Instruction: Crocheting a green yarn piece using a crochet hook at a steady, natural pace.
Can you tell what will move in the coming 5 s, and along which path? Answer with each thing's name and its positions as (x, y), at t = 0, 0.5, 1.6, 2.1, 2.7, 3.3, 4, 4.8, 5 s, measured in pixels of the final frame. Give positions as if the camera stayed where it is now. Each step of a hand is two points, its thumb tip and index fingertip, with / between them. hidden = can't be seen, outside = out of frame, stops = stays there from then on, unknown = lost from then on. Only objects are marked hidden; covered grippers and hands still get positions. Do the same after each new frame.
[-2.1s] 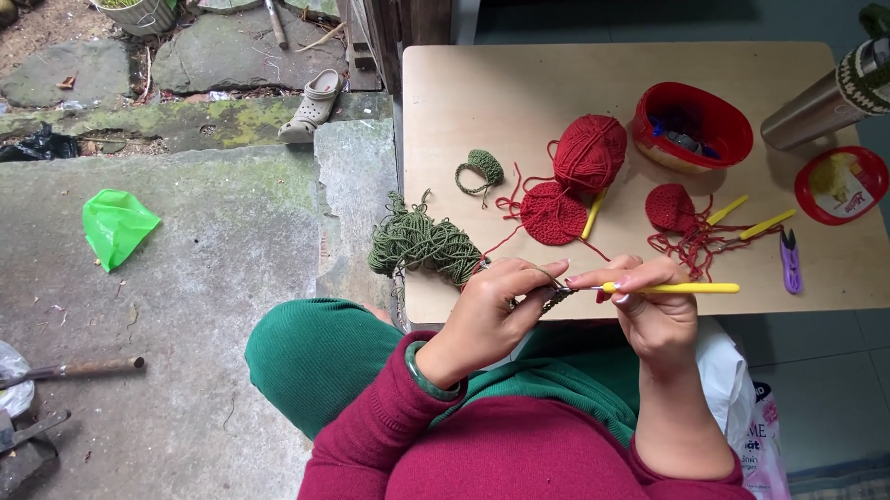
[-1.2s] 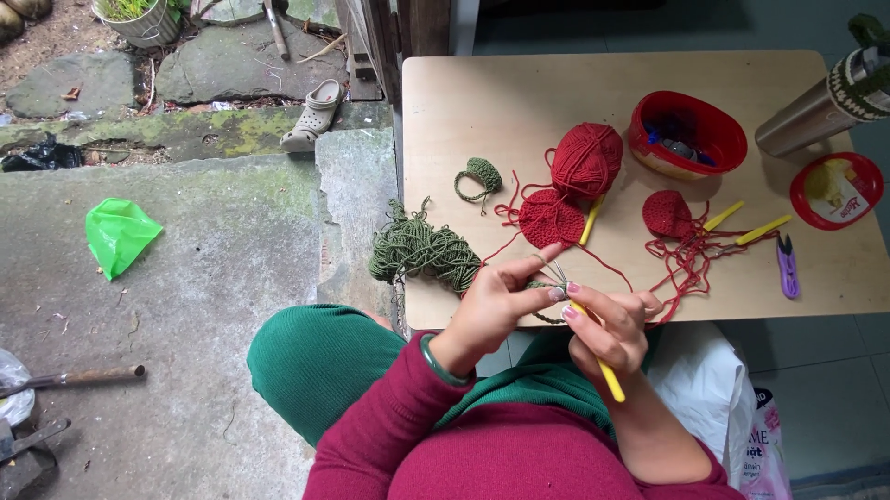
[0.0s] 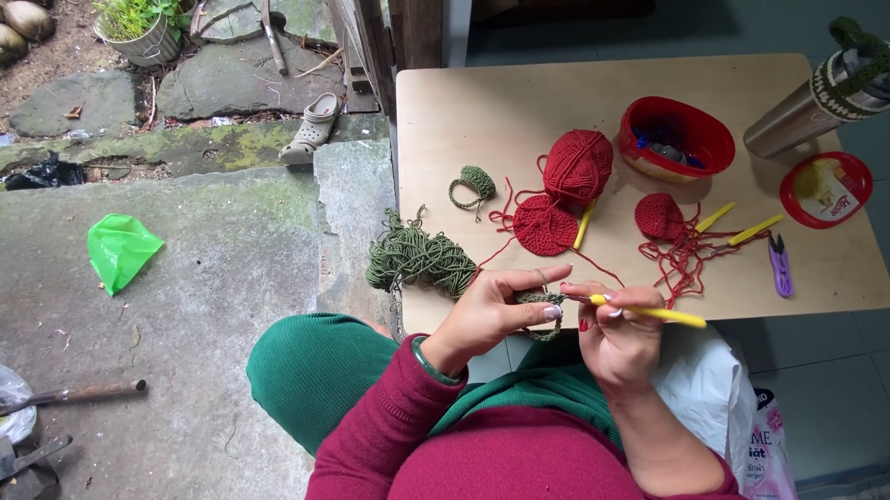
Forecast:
yellow crochet hook: (634, 308) (619, 333) (638, 323) (623, 318) (644, 335) (605, 324) (631, 293) (616, 338) (592, 344)
green crochet piece: (544, 304) (548, 310) (540, 316) (548, 317) (537, 329) (541, 301) (546, 309) (538, 302) (533, 302)
left hand: (561, 316)/(569, 265) (570, 324)/(570, 299) (545, 318)/(560, 266) (553, 322)/(560, 268) (535, 322)/(566, 269) (560, 306)/(562, 257) (544, 304)/(550, 254) (532, 299)/(544, 256) (543, 303)/(546, 255)
right hand: (612, 309)/(613, 308) (585, 318)/(581, 321) (606, 325)/(606, 329) (597, 313)/(597, 317) (612, 337)/(610, 341) (571, 307)/(569, 308) (610, 300)/(606, 297) (572, 322)/(575, 328) (560, 323)/(557, 329)

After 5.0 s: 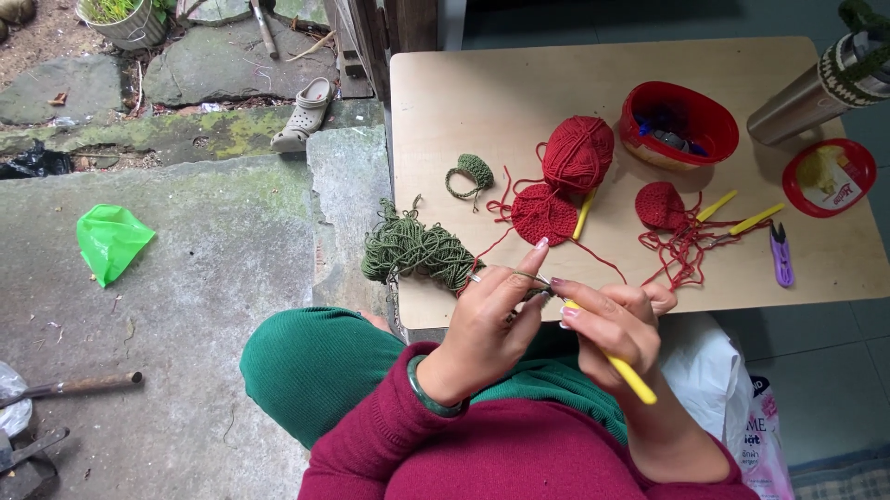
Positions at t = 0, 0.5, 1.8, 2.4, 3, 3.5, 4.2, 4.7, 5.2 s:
yellow crochet hook: (598, 339) (637, 335) (590, 351) (651, 333) (600, 332) (648, 329) (627, 305) (627, 329) (651, 314)
green crochet piece: (537, 296) (542, 309) (547, 309) (541, 319) (551, 297) (537, 330) (547, 306) (573, 312) (554, 310)
left hand: (546, 296)/(551, 247) (543, 306)/(552, 244) (570, 310)/(562, 247) (549, 323)/(561, 262) (558, 311)/(555, 250) (541, 330)/(572, 274) (559, 318)/(563, 259) (560, 309)/(565, 260) (546, 304)/(554, 260)
right hand: (565, 318)/(562, 324) (593, 331)/(594, 332) (566, 336)/(563, 342) (616, 334)/(614, 338) (578, 322)/(567, 323) (615, 336)/(616, 332) (601, 301)/(605, 301) (618, 336)/(596, 327) (614, 315)/(609, 316)

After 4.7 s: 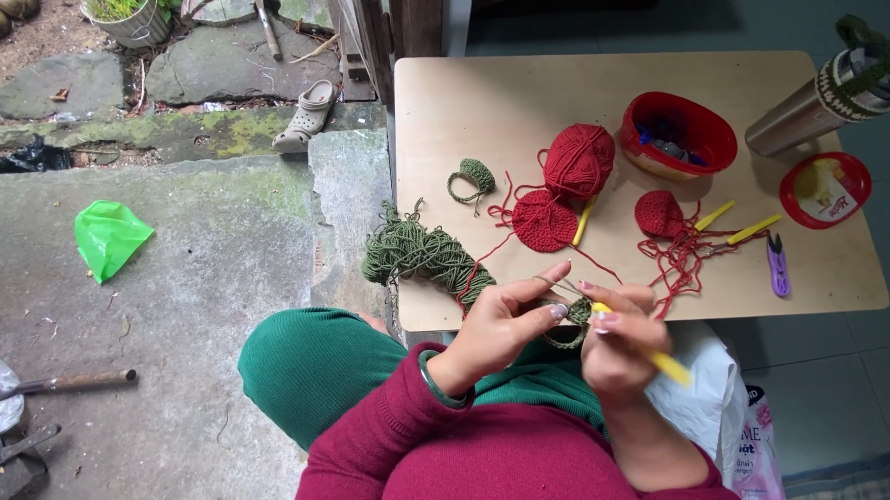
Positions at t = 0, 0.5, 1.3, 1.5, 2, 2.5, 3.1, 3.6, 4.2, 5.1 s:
yellow crochet hook: (629, 333) (653, 319) (628, 327) (623, 321) (626, 342) (657, 316) (635, 342) (592, 356) (644, 301) (627, 344)
green crochet piece: (574, 317) (557, 314) (560, 325) (559, 327) (574, 315) (552, 321) (540, 305) (552, 313) stops
left hand: (562, 313)/(567, 264) (549, 308)/(558, 264) (549, 322)/(554, 261) (545, 314)/(560, 284) (561, 310)/(553, 251) (545, 312)/(545, 250) (537, 301)/(539, 250) (554, 311)/(552, 252) (544, 309)/(563, 285) (563, 328)/(568, 262)
right hand: (619, 340)/(598, 332) (616, 320)/(611, 320) (605, 331)/(596, 331) (602, 326)/(594, 326) (598, 326)/(596, 334) (631, 323)/(617, 318) (592, 339)/(589, 333) (566, 334)/(563, 341) (627, 304)/(615, 303) (598, 335)/(590, 331)

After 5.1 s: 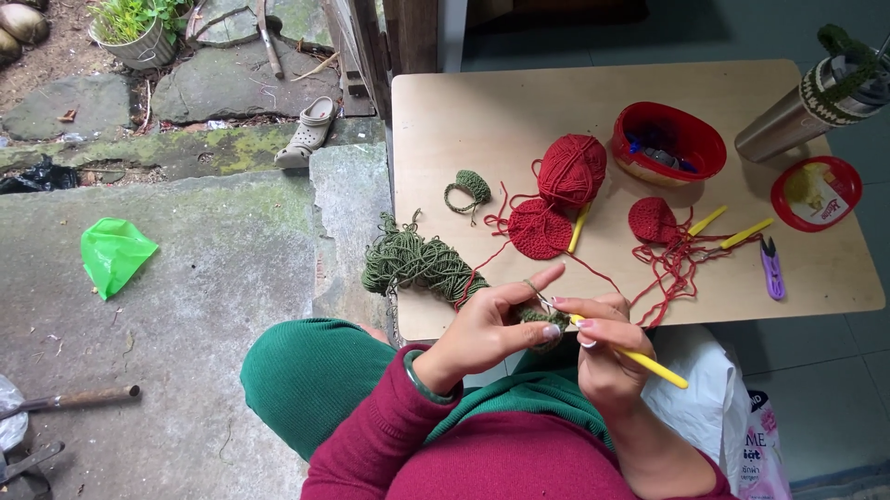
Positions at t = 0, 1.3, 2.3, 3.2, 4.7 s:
yellow crochet hook: (616, 344) (630, 310) (649, 322) (611, 354) (604, 368)
green crochet piece: (545, 322) (545, 321) (543, 350) (568, 330) (539, 304)
left hand: (554, 331)/(558, 266) (552, 335)/(555, 271) (550, 353)/(572, 291) (553, 325)/(558, 272) (538, 306)/(545, 269)
right hand: (587, 336)/(580, 333) (620, 313)/(611, 312) (631, 328)/(624, 330) (582, 345)/(580, 349) (569, 349)/(574, 347)

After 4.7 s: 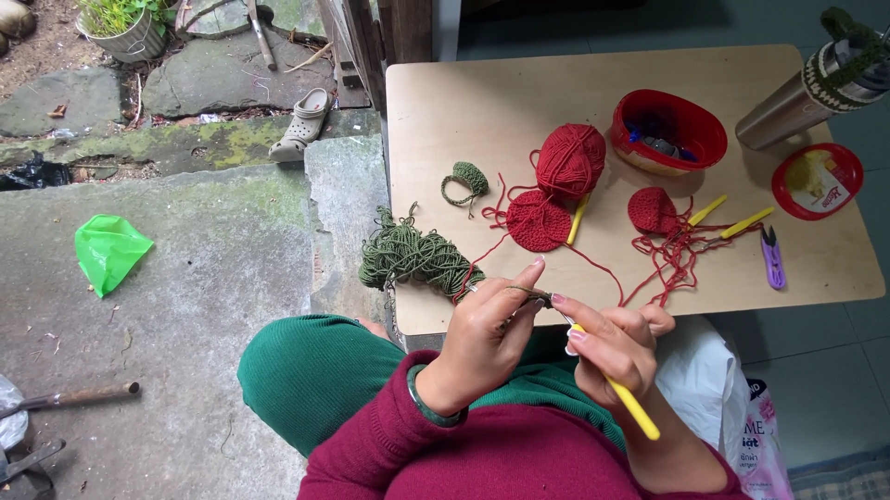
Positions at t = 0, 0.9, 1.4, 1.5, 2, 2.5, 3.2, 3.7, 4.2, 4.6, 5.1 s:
yellow crochet hook: (604, 365) (638, 349) (644, 299) (639, 302) (611, 339) (614, 349) (586, 355) (645, 328) (585, 351) (638, 328) (602, 286)
green crochet piece: (537, 301) (543, 323) (548, 307) (546, 309) (544, 333) (544, 330) (547, 311) (539, 328) (548, 313) (536, 327) (549, 299)
left hand: (536, 303)/(543, 265) (540, 324)/(549, 266) (551, 329)/(555, 269) (553, 328)/(557, 268) (548, 340)/(570, 284) (554, 340)/(576, 288) (561, 318)/(560, 266) (539, 320)/(553, 277) (551, 313)/(548, 259) (538, 323)/(559, 274) (550, 303)/(556, 246)
right hand: (568, 346)/(572, 344) (604, 348)/(595, 340) (627, 300)/(619, 298) (622, 305)/(615, 301) (580, 341)/(570, 334) (582, 339)/(587, 336) (566, 330)/(561, 339) (620, 334)/(611, 332) (567, 344)/(555, 335) (608, 331)/(603, 327) (594, 283)/(586, 276)

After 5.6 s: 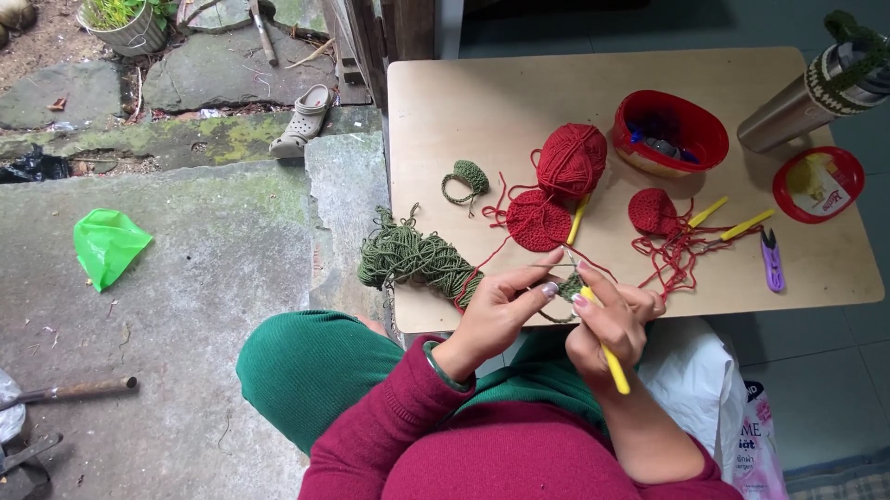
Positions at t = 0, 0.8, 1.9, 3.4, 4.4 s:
yellow crochet hook: (599, 328) (643, 294) (619, 336) (631, 314) (640, 311)
green crochet piece: (567, 292) (555, 313) (542, 298) (550, 288) (552, 300)
left hand: (558, 290)/(564, 255) (543, 299)/(553, 291) (544, 299)/(552, 281) (555, 296)/(563, 257) (557, 310)/(559, 297)
right hand: (586, 303)/(569, 310) (618, 296)/(609, 301) (584, 321)/(579, 323) (595, 303)/(588, 305) (614, 313)/(600, 306)

